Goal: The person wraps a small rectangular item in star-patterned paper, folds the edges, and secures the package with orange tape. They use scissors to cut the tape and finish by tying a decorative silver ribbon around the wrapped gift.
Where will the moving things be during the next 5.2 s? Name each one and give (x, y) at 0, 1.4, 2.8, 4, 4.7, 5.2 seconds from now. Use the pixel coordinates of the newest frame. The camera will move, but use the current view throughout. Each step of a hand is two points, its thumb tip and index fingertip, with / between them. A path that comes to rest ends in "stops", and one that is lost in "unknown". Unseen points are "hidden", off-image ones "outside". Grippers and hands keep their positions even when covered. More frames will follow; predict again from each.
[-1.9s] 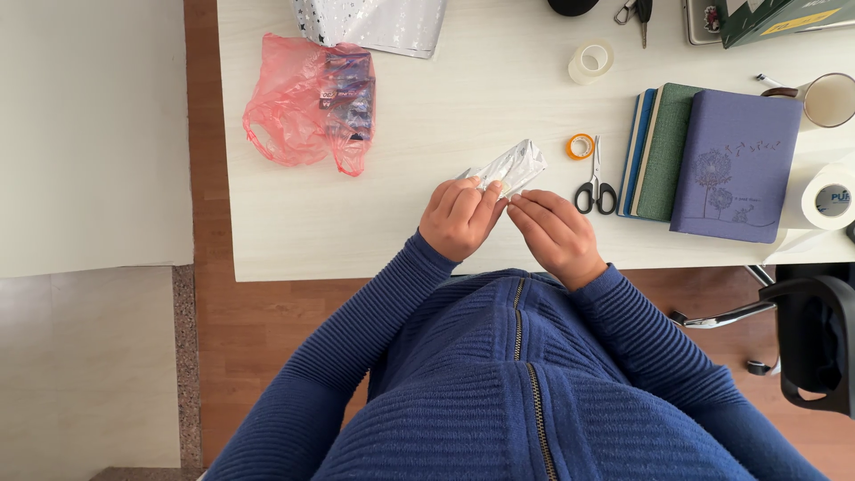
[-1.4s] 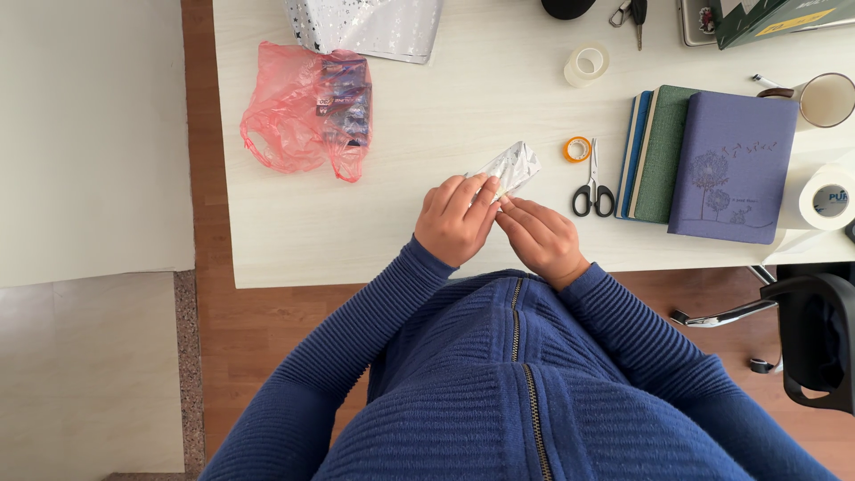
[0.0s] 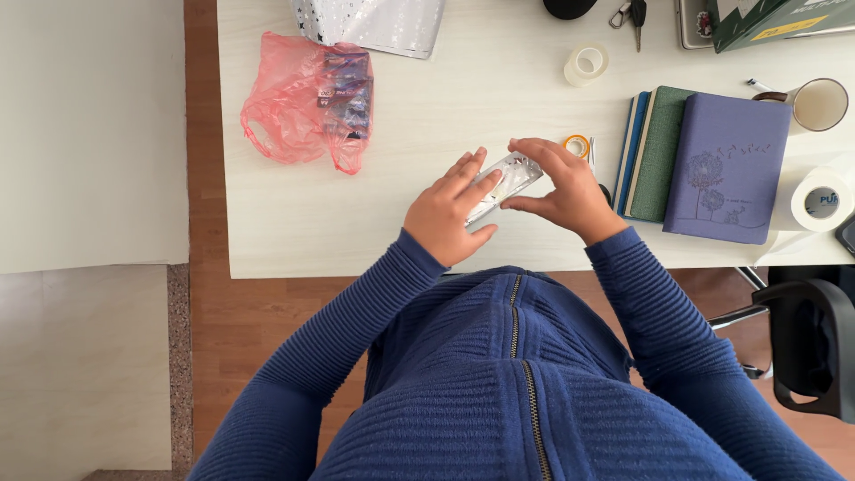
gift wrapped in silver star-patterned paper: (494, 188) (486, 184) (473, 166) (451, 158) (457, 186) (465, 191)
orange tape roll: (576, 146) (576, 145) (549, 144) (551, 191) (557, 187) (546, 182)
left hand: (491, 228)/(497, 172) (475, 220)/(469, 163) (470, 198)/(457, 137) (382, 174)/(390, 167) (416, 218)/(390, 235) (493, 140)/(519, 132)
right hand: (499, 207)/(511, 142) (582, 161)/(578, 150) (578, 132)/(549, 136) (539, 175)/(545, 186) (549, 178)/(547, 186) (534, 179)/(533, 171)

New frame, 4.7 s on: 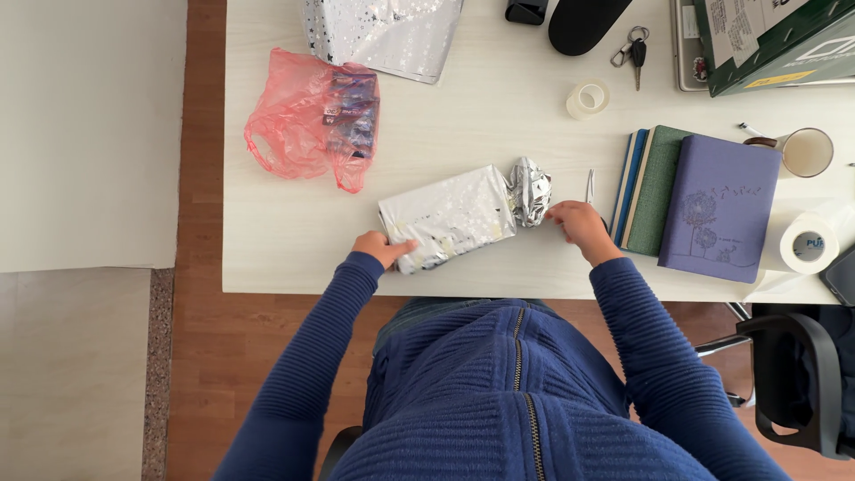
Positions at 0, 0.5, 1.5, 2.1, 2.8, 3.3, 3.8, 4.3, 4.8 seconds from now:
gift wrapped in silver star-patterned paper: (458, 215) (467, 221) (462, 217) (452, 221) (443, 226) (451, 249) stops
orange tape roll: (557, 220) (546, 216) (557, 227) (517, 225) (489, 191) (496, 229) (515, 246) (514, 246) (511, 253)
left hand: (417, 245)/(390, 261) (495, 172)/(521, 166) (504, 146)/(523, 155) (484, 204)/(494, 184) (455, 193)/(451, 173) (443, 218)/(448, 198) (512, 275)/(510, 219) (491, 256)/(498, 224) (487, 263)/(493, 237)
right hand: (549, 210)/(546, 217) (535, 212)/(534, 204) (543, 221)/(547, 217) (502, 229)/(504, 208) (469, 200)/(475, 171) (500, 240)/(491, 208) (523, 232)/(514, 221) (527, 228)/(523, 230) (525, 238)/(521, 236)

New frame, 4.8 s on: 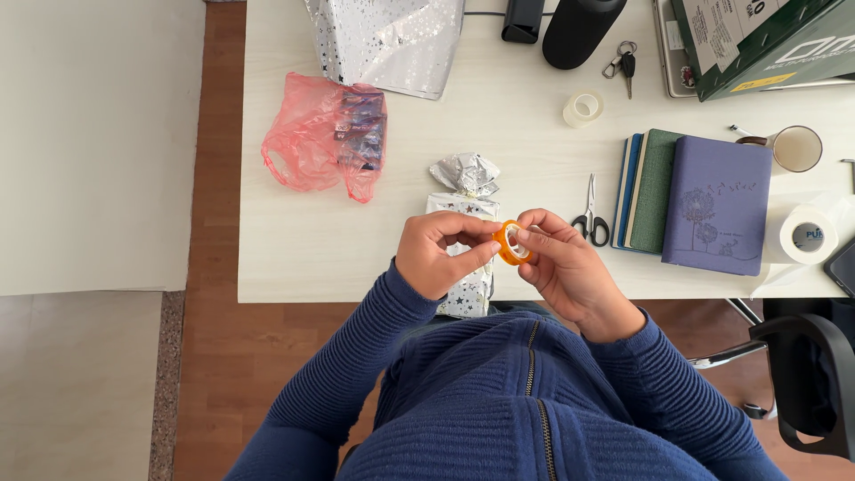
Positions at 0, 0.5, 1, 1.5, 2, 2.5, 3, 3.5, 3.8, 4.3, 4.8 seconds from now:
orange tape roll: (514, 242) (512, 247) (505, 246) (505, 227) (496, 215) (482, 205) (488, 202) (491, 199) (497, 193) stops
left hand: (492, 250)/(497, 227) (485, 253)/(496, 218) (485, 269)/(501, 256) (477, 243)/(505, 234) (476, 225)/(483, 214) (468, 205)/(486, 198) (476, 206)/(486, 201) (479, 194)/(491, 195) stops
right hand: (526, 229)/(523, 228) (530, 226)/(520, 227) (522, 226)/(510, 227) (520, 202)/(509, 208) (485, 223)/(487, 208) (494, 200)/(484, 192) (495, 195)/(484, 190) (503, 188)/(488, 186) (508, 186)/(491, 188) (514, 180)/(495, 184) (512, 178)/(496, 182)

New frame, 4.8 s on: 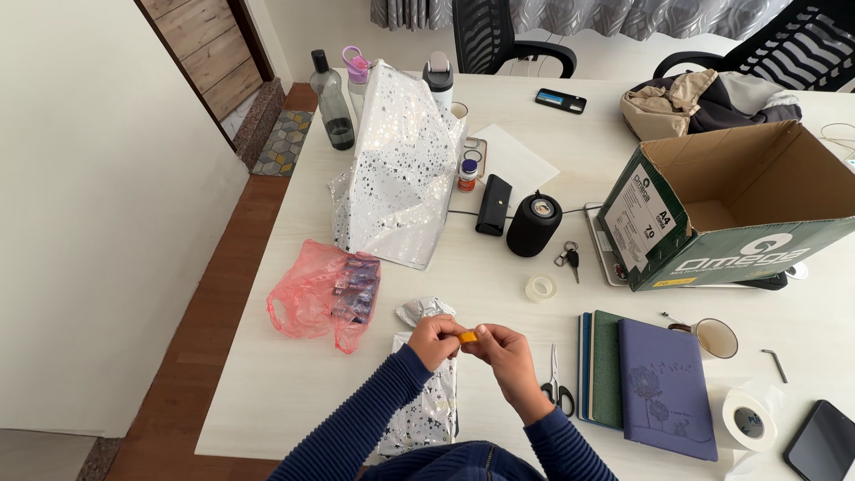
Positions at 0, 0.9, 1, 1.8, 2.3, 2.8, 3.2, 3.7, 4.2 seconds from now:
orange tape roll: (469, 337) (469, 342) (463, 346) (472, 363) (472, 356) (468, 359) stops
left hand: (458, 339)/(469, 339) (471, 343)/(468, 347) (470, 354)/(467, 352) (466, 385)/(466, 371) (481, 363)/(470, 350) (468, 354)/(466, 347) stops
right hand: (481, 327)/(469, 331) (478, 333)/(469, 339) (475, 342)/(468, 343) (477, 373)/(474, 357) (479, 380)/(478, 367) (476, 359)/(472, 347) (477, 356)/(475, 350) stops

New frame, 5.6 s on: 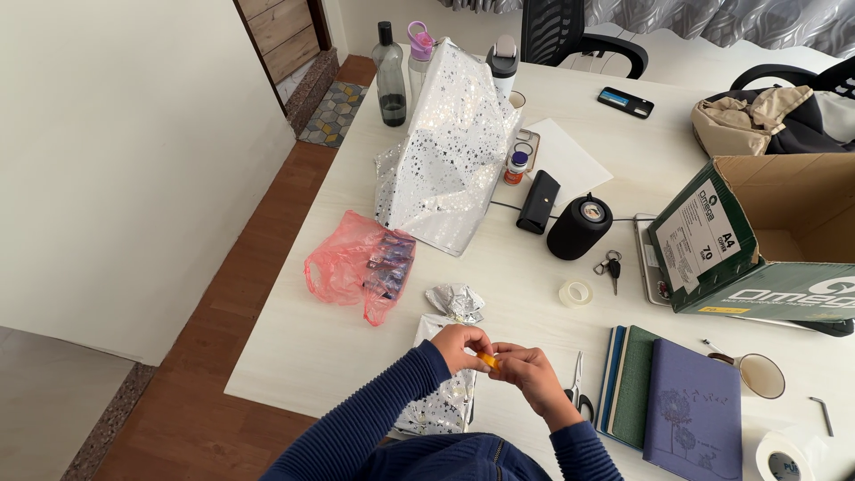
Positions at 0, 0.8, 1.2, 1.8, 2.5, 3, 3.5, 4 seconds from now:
orange tape roll: (488, 359) (493, 355) (493, 347) (514, 336) (511, 329) (513, 326) (500, 334) (493, 345)
left hand: (488, 370)/(488, 355) (493, 367)/(491, 353) (491, 363)/(492, 347) (512, 352)/(509, 330) (514, 335)/(504, 325) (495, 320)/(501, 322) (492, 328)/(490, 330) (489, 339)/(479, 339)
right hand: (502, 363)/(489, 362) (509, 357)/(498, 356) (509, 358)/(498, 351) (517, 348)/(516, 326) (519, 338)/(518, 318) (514, 336)/(515, 320) (502, 343)/(502, 329) (490, 353)/(489, 340)

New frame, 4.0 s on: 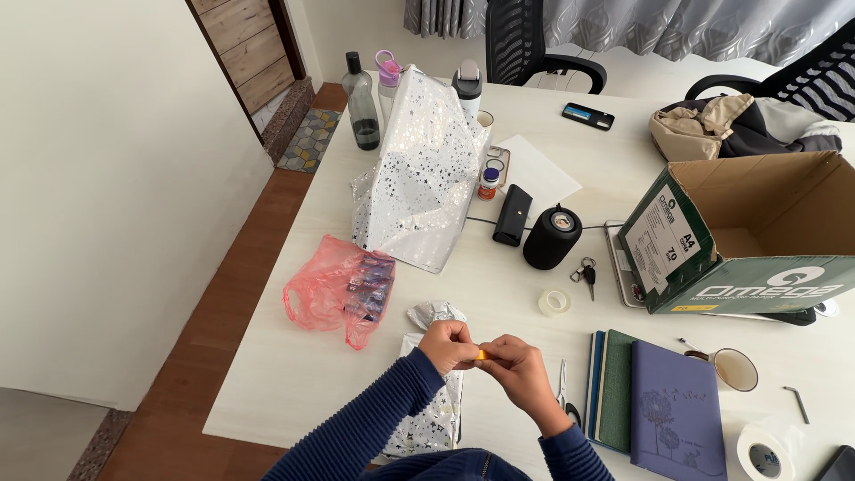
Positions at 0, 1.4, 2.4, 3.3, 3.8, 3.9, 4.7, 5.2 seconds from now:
orange tape roll: (481, 354) (480, 353) (483, 345) (481, 354) (483, 356) (481, 357) (456, 344) (462, 345)
left hand: (477, 348)/(467, 349) (471, 350)/(469, 351) (475, 345)/(469, 345) (476, 359)/(485, 354) (467, 353)/(483, 352) (466, 353)/(483, 351) (446, 341)/(458, 341) (453, 340)/(462, 341)
right hand: (479, 363)/(477, 350) (484, 359)/(483, 347) (482, 352)/(485, 338) (486, 362)/(485, 345) (485, 365)/(485, 349) (483, 364)/(483, 348) (460, 352)/(457, 336) (462, 350)/(459, 336)

